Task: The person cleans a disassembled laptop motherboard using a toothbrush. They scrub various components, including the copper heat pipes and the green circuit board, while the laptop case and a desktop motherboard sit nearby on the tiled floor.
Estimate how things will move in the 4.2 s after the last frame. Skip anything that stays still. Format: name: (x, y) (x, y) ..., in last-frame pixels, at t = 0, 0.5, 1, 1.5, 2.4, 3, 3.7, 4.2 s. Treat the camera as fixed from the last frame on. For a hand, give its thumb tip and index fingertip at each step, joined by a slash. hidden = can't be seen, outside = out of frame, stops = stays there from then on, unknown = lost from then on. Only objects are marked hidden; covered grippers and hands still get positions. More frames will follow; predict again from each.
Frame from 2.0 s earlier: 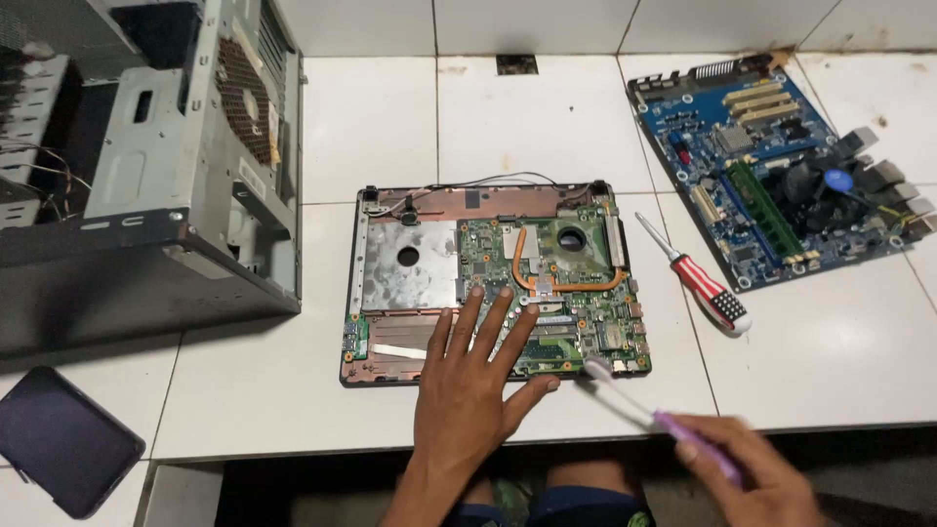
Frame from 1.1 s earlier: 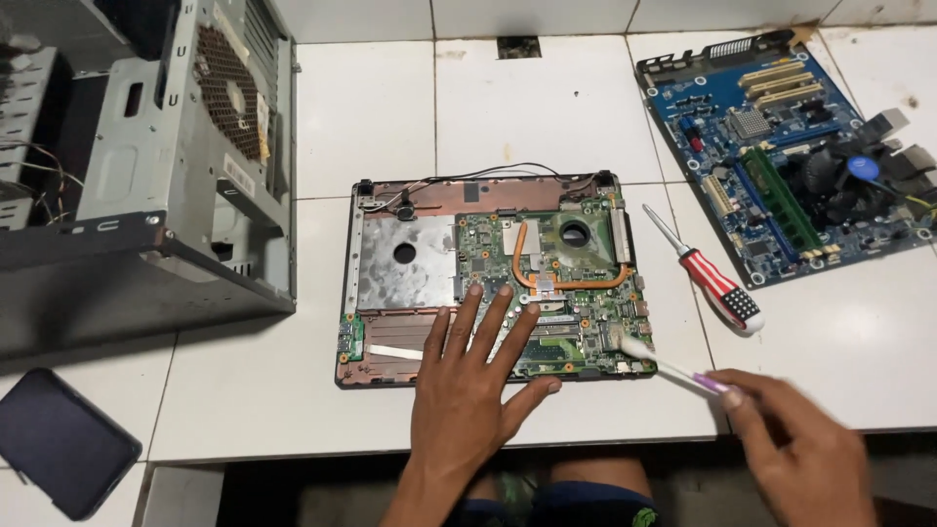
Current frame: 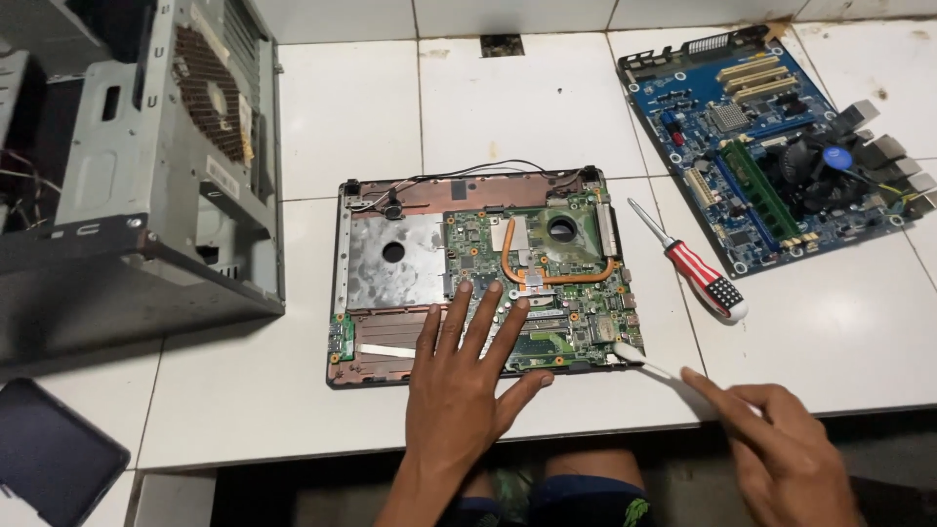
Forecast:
white and purple toothbrush: (679, 384) (689, 384) (676, 384) (660, 385) (640, 386) (601, 388) (543, 387) (559, 386)
left hand: (551, 375)/(526, 302) (552, 377)/(526, 303) (550, 378)/(527, 305) (551, 378)/(527, 303) (551, 376)/(526, 305) (459, 361)/(442, 299) (436, 357)/(421, 304) (433, 356)/(421, 304)
right hand: (734, 425)/(695, 377) (726, 398)/(706, 374) (699, 395)/(687, 375) (685, 395)/(669, 378) (656, 390)/(650, 381) (618, 396)/(615, 390) (559, 395)/(559, 386) (571, 391)/(575, 385)

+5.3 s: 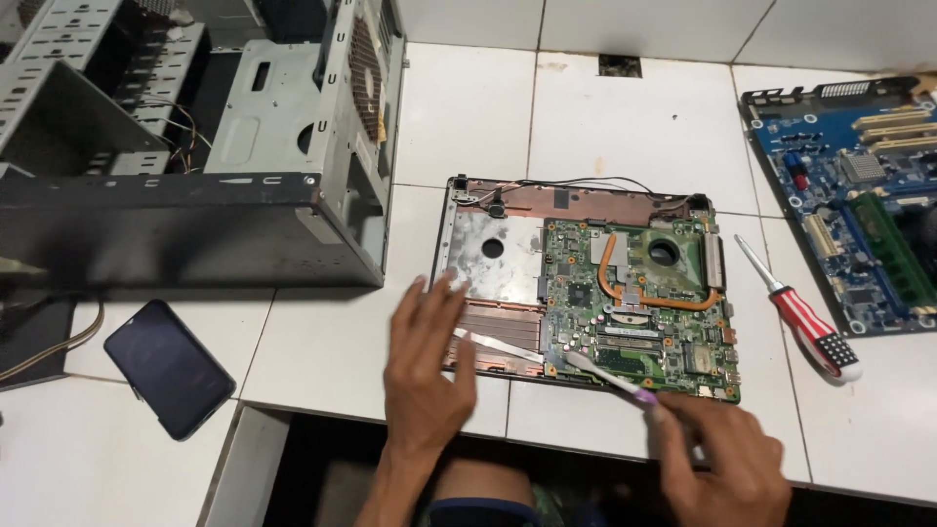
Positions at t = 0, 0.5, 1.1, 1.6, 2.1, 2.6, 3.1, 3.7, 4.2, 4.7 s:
white and purple toothbrush: (638, 394) (546, 393) (485, 393) (504, 394) (488, 360) (478, 355) (530, 368) (537, 372) (700, 364) (697, 365)
left hand: (468, 332)/(462, 285) (412, 328)/(420, 295) (411, 329)/(418, 297) (411, 329)/(415, 297) (403, 329)/(410, 294) (405, 331)/(408, 292) (427, 326)/(438, 299) (439, 329)/(450, 300) (512, 358)/(516, 343) (513, 350)/(514, 343)
right hand: (652, 411)/(658, 397) (563, 405)/(561, 396) (500, 405)/(499, 395) (519, 405)/(520, 397) (503, 402)/(497, 370) (491, 394)/(488, 368) (537, 412)/(532, 381) (550, 413)/(541, 389) (705, 390)/(720, 372) (702, 390)/(715, 375)

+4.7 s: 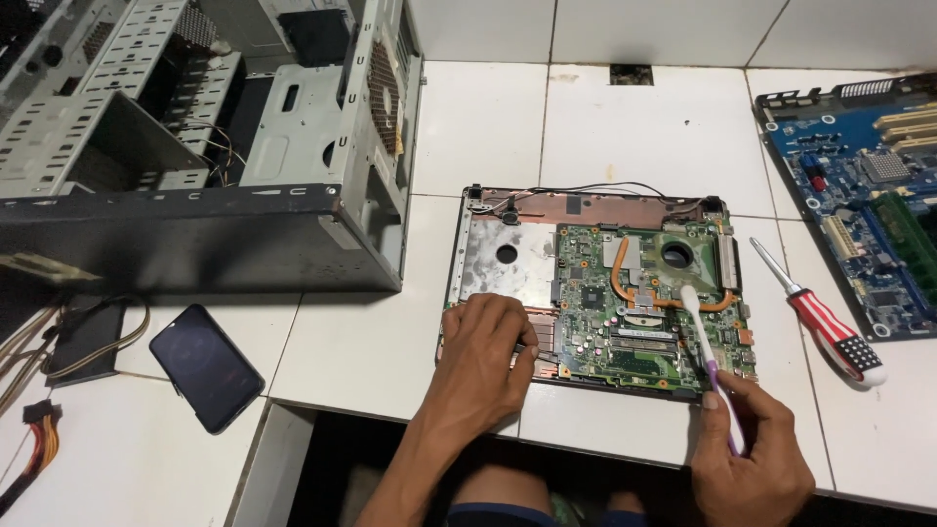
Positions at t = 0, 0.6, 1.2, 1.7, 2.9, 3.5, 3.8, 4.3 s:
left hand: (526, 351)/(527, 344) (525, 353)/(523, 350) (521, 338)/(513, 335) (528, 335)/(524, 332) (533, 337)/(547, 330) (465, 331)/(469, 321) (469, 337)/(483, 326) (536, 345)/(544, 332)

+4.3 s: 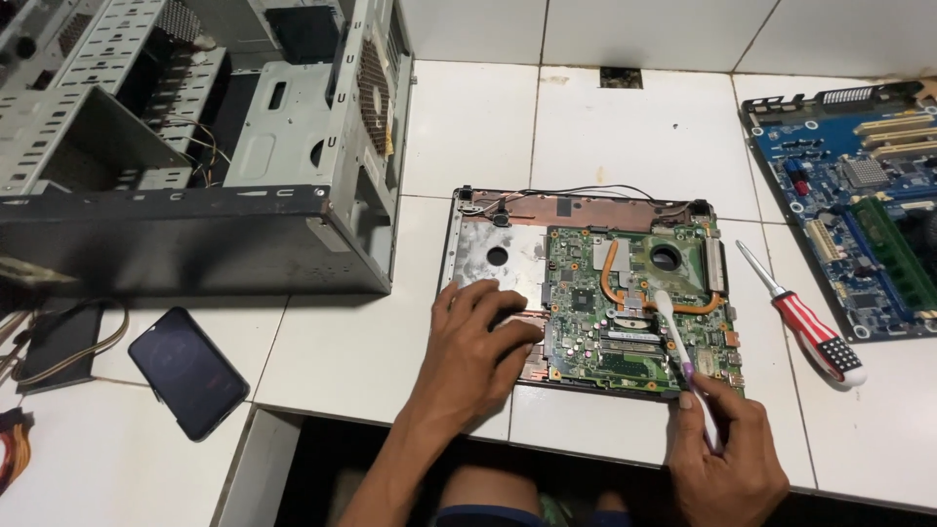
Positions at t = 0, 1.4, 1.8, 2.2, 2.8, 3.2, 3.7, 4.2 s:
white and purple toothbrush: (688, 369) (587, 425) (631, 414) (634, 421) (633, 367) (596, 354) (637, 350) (612, 283)
open laptop base with green motherboard: (584, 294) (590, 296) (605, 299) stops
left hand: (528, 347)/(537, 334) (449, 329)/(452, 278) (452, 339)/(467, 294) (449, 335)/(466, 297) stops
right hand: (691, 390)/(704, 376) (601, 480)/(588, 430) (644, 482)/(632, 421) (651, 479)/(635, 426) (647, 408)/(636, 371) (602, 403)/(598, 361) (645, 398)/(637, 360) (608, 322)/(615, 291)

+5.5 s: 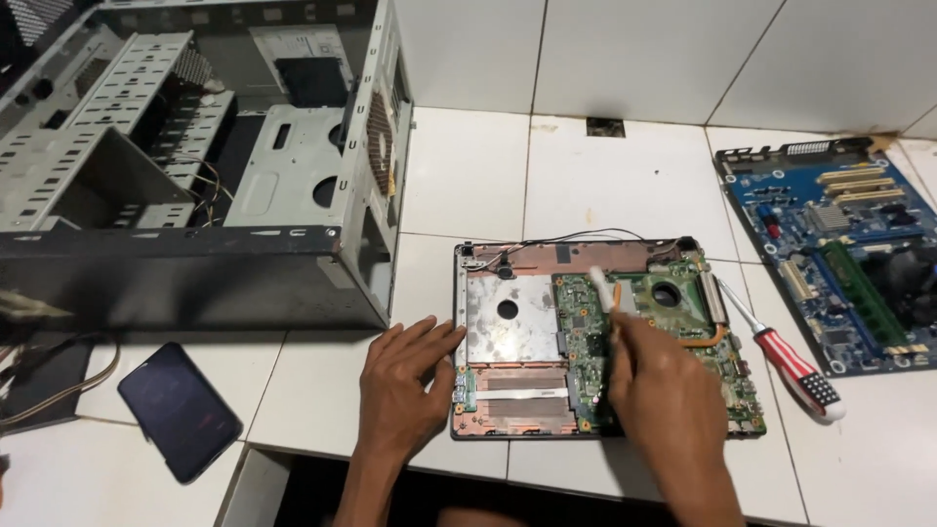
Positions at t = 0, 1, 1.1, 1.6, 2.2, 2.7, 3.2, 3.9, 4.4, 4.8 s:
white and purple toothbrush: (612, 312) (665, 407) (702, 398) (706, 409) (659, 441) (650, 427) (641, 454) (619, 432) (677, 468) (706, 469)
right hand: (617, 342)/(613, 316) (677, 451)/(668, 409) (711, 442)/(704, 402) (755, 463)/(714, 407) (677, 483)/(660, 445) (666, 469)/(653, 434) (664, 492)/(643, 456) (644, 483)/(620, 429) outside/(686, 474) outside/(708, 471)

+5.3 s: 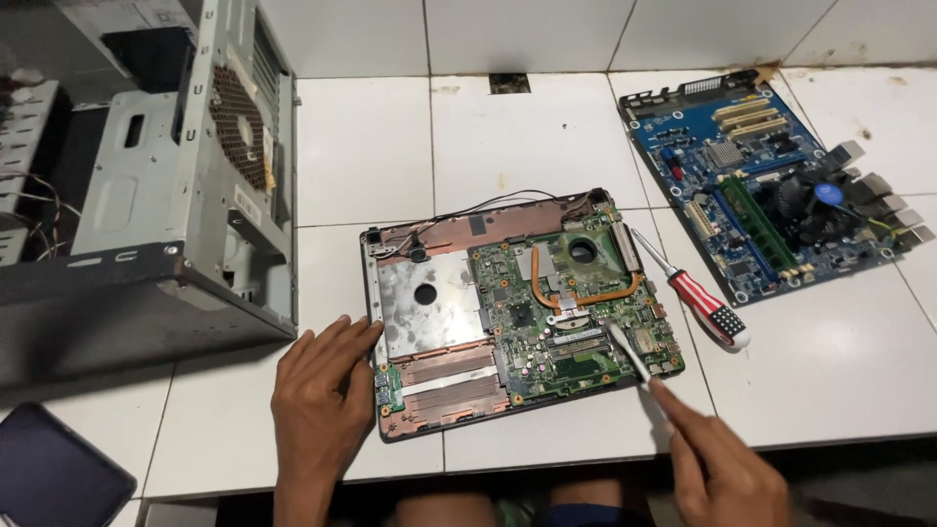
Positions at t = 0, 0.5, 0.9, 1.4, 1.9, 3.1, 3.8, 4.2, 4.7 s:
white and purple toothbrush: (650, 379) (674, 327) (634, 335) (668, 333) (695, 376) (631, 411) (686, 402) (699, 401) (703, 359)
right hand: (679, 425)/(656, 381) (736, 376)/(683, 323) (669, 356)/(643, 341) (704, 351)/(684, 335) (731, 403)/(709, 379) (658, 432)/(638, 414) (709, 419)/(701, 402) (729, 417)/(711, 395) (748, 402)/(723, 362)

